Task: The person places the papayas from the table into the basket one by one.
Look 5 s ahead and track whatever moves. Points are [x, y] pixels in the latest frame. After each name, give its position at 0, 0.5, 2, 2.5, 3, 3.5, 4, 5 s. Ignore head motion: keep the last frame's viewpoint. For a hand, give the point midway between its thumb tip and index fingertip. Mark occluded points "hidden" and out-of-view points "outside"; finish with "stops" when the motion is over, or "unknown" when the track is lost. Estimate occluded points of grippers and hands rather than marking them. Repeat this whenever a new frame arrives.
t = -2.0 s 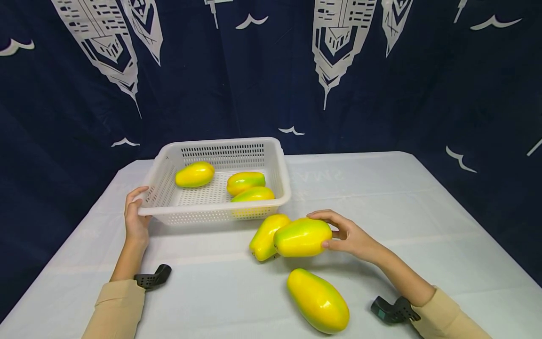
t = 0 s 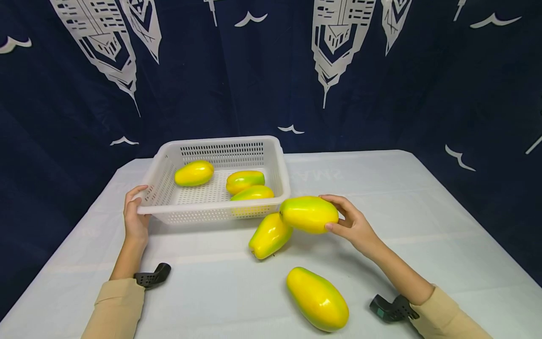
yellow-green papaya: [309, 215] [311, 212] [311, 207] [309, 207] [306, 205] [299, 199] [292, 190] [283, 186]
right hand: [329, 211] [330, 209] [330, 206] [328, 206] [324, 204] [318, 197] [311, 189] [301, 185]

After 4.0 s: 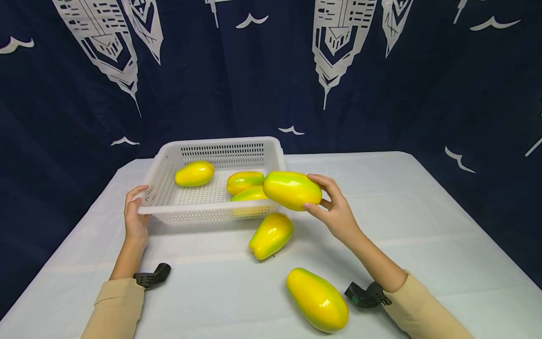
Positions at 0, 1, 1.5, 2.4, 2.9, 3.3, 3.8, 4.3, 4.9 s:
yellow-green papaya: [292, 190] [284, 187] [277, 185] [267, 183] [264, 182] [259, 184] [260, 182] [258, 187] [258, 187]
right hand: [312, 190] [301, 186] [294, 184] [283, 182] [279, 181] [276, 184] [282, 187] [289, 194] [294, 202]

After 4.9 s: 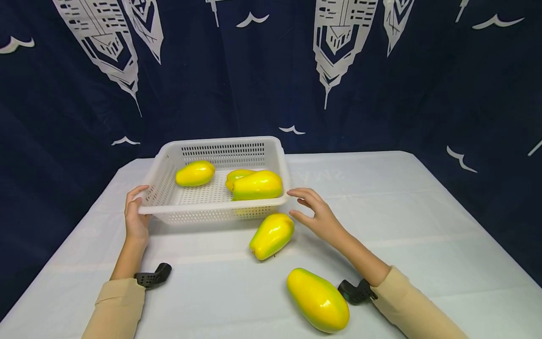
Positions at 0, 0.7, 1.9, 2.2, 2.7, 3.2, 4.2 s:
right hand: [295, 202] [298, 213] [306, 236] [308, 245] [310, 264] [310, 274] [311, 292]

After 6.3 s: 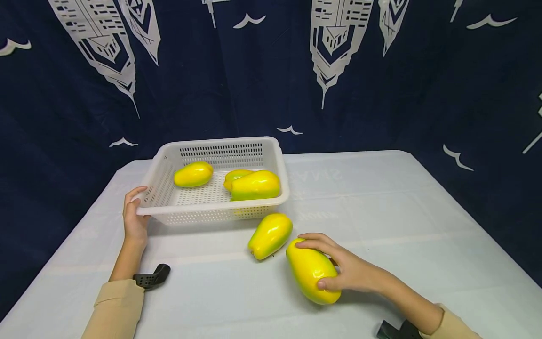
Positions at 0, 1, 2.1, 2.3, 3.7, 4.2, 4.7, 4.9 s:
yellow-green papaya: [314, 271] [317, 249] [312, 231] [309, 227] [297, 200] [291, 193] [284, 185] [282, 183]
right hand: [311, 263] [318, 237] [314, 220] [310, 216] [298, 189] [293, 180] [286, 172] [284, 169]

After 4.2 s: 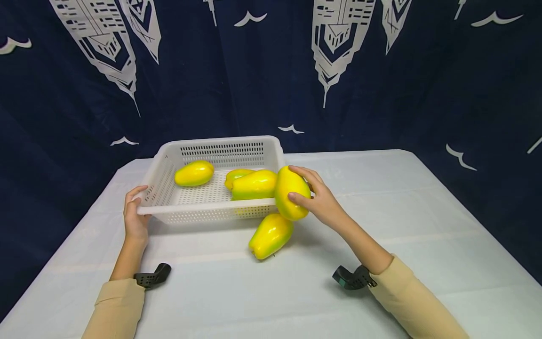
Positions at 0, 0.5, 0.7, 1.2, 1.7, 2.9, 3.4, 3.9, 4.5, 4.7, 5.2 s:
yellow-green papaya: [292, 193] [285, 185] [283, 182] [278, 177] [275, 174] [256, 182] [260, 189] stops
right hand: [294, 180] [287, 172] [285, 169] [281, 162] [279, 162] [267, 185] [268, 190] [272, 195] [277, 204] [279, 209] [281, 216]

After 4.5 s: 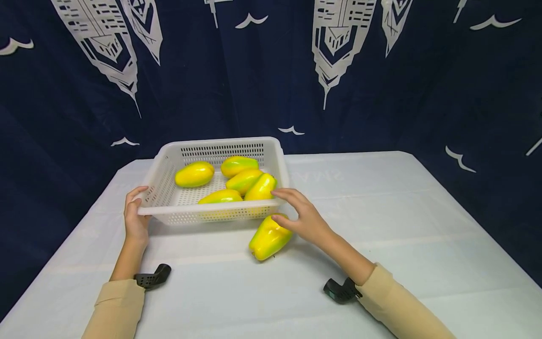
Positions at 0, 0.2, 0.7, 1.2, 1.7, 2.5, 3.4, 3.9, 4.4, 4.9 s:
right hand: [278, 205] [280, 210] [281, 217] [281, 224] [278, 228] [276, 236] [278, 236] [278, 234] [275, 236] [271, 241]

